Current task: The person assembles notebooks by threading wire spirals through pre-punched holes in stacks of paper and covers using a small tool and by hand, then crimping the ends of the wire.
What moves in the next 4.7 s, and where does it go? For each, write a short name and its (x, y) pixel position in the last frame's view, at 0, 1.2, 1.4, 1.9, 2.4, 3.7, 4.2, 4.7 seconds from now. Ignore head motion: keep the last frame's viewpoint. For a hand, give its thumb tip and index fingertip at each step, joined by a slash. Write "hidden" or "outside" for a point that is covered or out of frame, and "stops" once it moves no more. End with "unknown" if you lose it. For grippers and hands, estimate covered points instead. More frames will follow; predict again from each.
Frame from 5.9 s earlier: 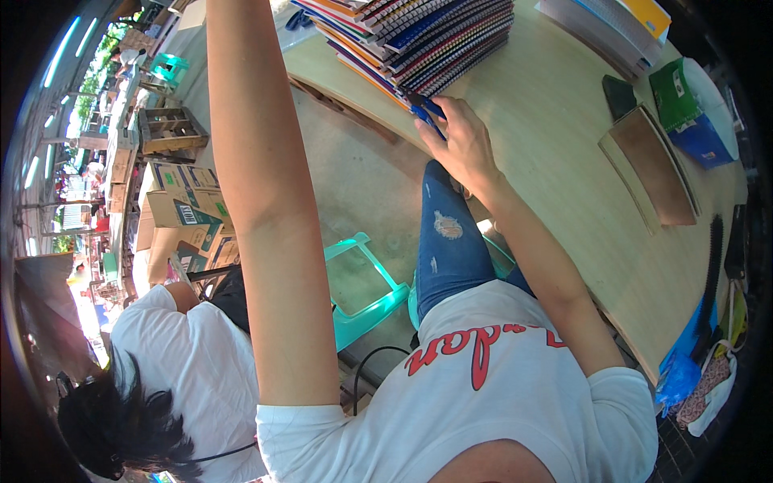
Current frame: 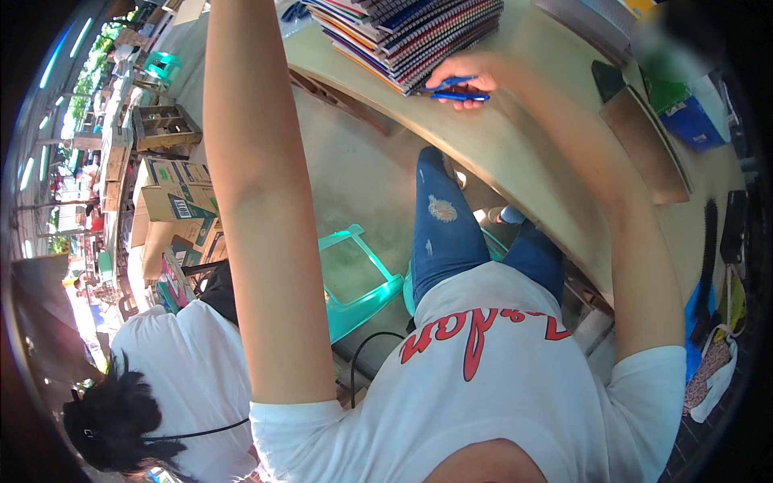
blue-handled pliers: (452, 89) (548, 133) (548, 133) (548, 133) (548, 133) (546, 142) (586, 215) (651, 275)
tall stack of spiral notebooks: (408, 31) outside outside outside outside outside stops
slotted wooden stand: (645, 145) (645, 145) (645, 145) (645, 145) (645, 145) (654, 174) (648, 185) (648, 185)
right hand: (423, 89)/(442, 104) (465, 27)/(472, 27) (465, 16)/(474, 18) outside outside (671, 203)/(683, 179) (583, 246)/(595, 225) (642, 304)/(657, 280)

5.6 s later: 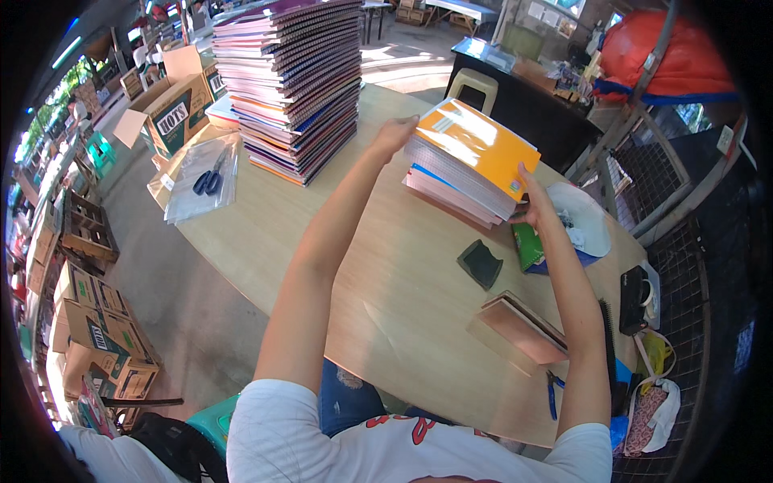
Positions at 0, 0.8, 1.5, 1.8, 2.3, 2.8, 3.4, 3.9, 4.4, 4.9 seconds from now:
stack of orange-covered unbound notebooks: (475, 152) (471, 153) (474, 155) (476, 155) (480, 150) (485, 158) (473, 149) (477, 149) (470, 136) (479, 133)
blue notebook: hidden hidden hidden hidden (442, 163) (442, 163) (442, 163) (442, 163) (442, 163) (461, 172)
left hand: (422, 118)/(414, 115) (409, 156)/(413, 152) (414, 158)/(417, 154) (418, 156)/(419, 144) (425, 126)/(432, 120) (415, 133)/(416, 135) (411, 119)/(408, 132) (421, 100)/(417, 137) (432, 101)/(433, 115) (425, 155)/(410, 153)
right hand: (518, 162)/(520, 178) (513, 168)/(506, 175) (518, 171)/(510, 175) (517, 170)/(509, 174) (513, 165)/(505, 169) (520, 170)/(516, 168) (514, 164)/(512, 163) (516, 163)/(512, 162) (455, 174)/(485, 122) (486, 150)/(486, 127)

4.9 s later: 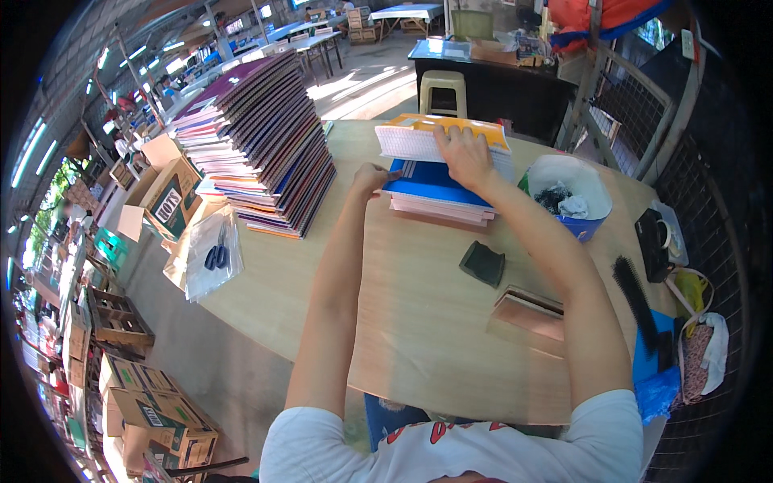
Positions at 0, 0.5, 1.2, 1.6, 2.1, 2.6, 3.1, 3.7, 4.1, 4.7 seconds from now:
slotted wooden stand: (529, 320) (529, 320) (514, 349) (458, 374) stops
stack of orange-covered unbound notebooks: (440, 138) (445, 99) (442, 162) stops
blue notebook: (435, 182) (317, 154) (495, 275) (538, 300) (471, 298) (466, 297) (503, 321) (520, 345) (471, 328) (474, 326)
bundle of black wire spirals: (636, 304) (636, 304) (636, 304) (636, 304) (636, 304) (636, 304) (636, 304) (625, 301) (604, 261) hidden
left hand: (400, 175)/(386, 177) (262, 172)/(245, 159) (390, 285)/(371, 282) (425, 283)/(409, 283) (386, 284)/(380, 259) (399, 293)/(393, 269) (525, 360)/(540, 330) (585, 344)/(577, 336) (578, 339)/(579, 322) (566, 340)/(581, 324)
right hand: (452, 152)/(443, 131) (454, 106)/(439, 84) (537, 338)/(538, 303) (581, 307)/(586, 276) (520, 311)/(525, 288) (521, 319)/(525, 298) (529, 352)/(545, 327) (617, 295)/(620, 282) (608, 270)/(609, 258) (613, 280)/(609, 260)

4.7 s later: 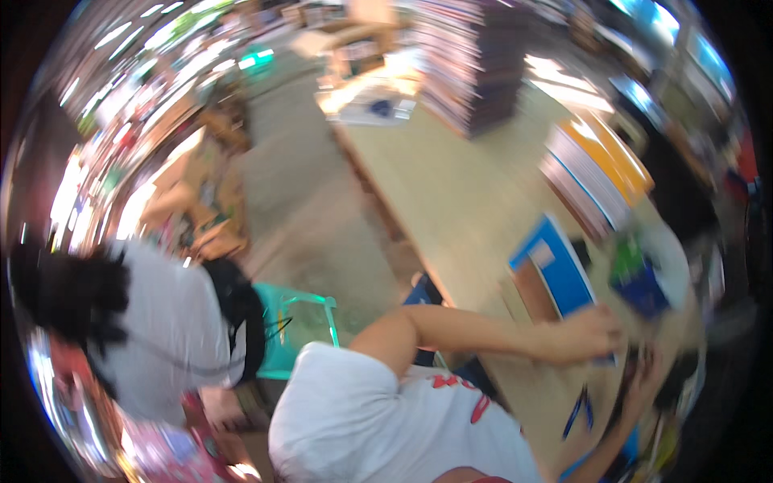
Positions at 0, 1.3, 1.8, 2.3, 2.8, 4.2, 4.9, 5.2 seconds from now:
blue notebook: (560, 273) (553, 301) (562, 291) (562, 287) (561, 286) (567, 294) (563, 304) (555, 304)
black wire spiral: hidden (595, 401) (601, 379) (610, 373) (610, 392) (615, 391) (598, 369) (602, 355)
dark green rubber pad: (581, 254) (581, 254) (581, 254) (581, 254) (567, 257) (613, 332) (614, 317) (620, 323)
left hand: (595, 353)/(612, 348) (554, 359)/(566, 365) (582, 348)/(595, 346) (584, 360)/(597, 353) (590, 365)/(598, 359) (577, 350)/(608, 305) (567, 295)/(564, 251) (554, 275)/(540, 227)
right hand: (642, 359)/(650, 343) (571, 393)/(579, 377) (588, 370)/(601, 359) (572, 381)/(601, 367) (573, 272)/(562, 232) (593, 346)/(592, 335) (603, 325)/(605, 309) (620, 335)/(601, 312)

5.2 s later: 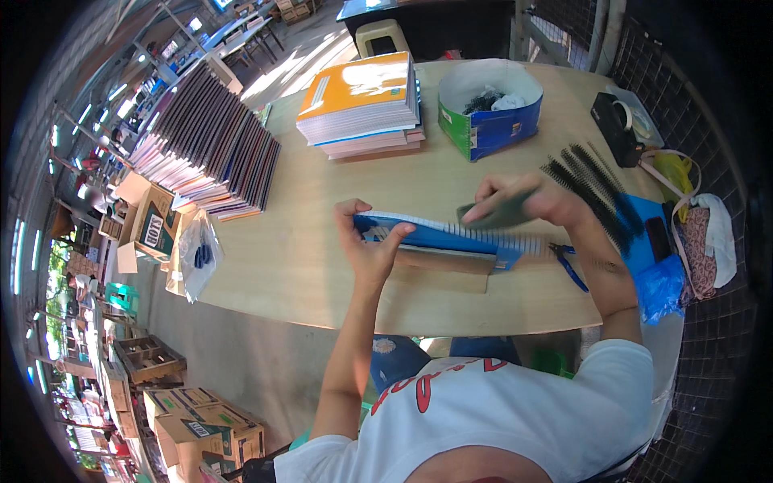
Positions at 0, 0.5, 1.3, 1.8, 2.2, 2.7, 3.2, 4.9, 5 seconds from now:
blue-handled pliers: (566, 261) (566, 261) (566, 261) (566, 261) (569, 257) (571, 254) (294, 189) (543, 233) (543, 233)
slotted wooden stand: (442, 267) (442, 267) (442, 267) (442, 267) (442, 267) (442, 267) (442, 267) (446, 250) (443, 253)
blue notebook: (444, 239) (453, 236) (453, 236) (452, 240) (455, 233) (454, 236) (456, 235) (280, 274) (280, 274)
black wire spiral: (519, 242) (498, 231) (465, 230) (448, 235) (444, 220) (444, 227) (425, 233) (241, 317) (241, 317)
dark green rubber pad: (496, 211) (463, 198) (424, 204) (412, 193) (421, 195) stops
left hand: (415, 225)/(364, 209) (421, 227)/(370, 208) (420, 229)/(365, 203) (366, 220)/(352, 211) (370, 221)/(362, 207) (368, 219)/(365, 212) (375, 213)/(367, 195) (292, 142)/(279, 141) (305, 104)/(291, 115)
right hand: (514, 212)/(478, 211) (467, 211)/(469, 186) (427, 214)/(427, 196) (406, 204)/(396, 198) (465, 212)/(457, 173) (577, 259)/(586, 237) (369, 181)/(346, 177) (489, 250)/(486, 224) (487, 255)/(483, 231)

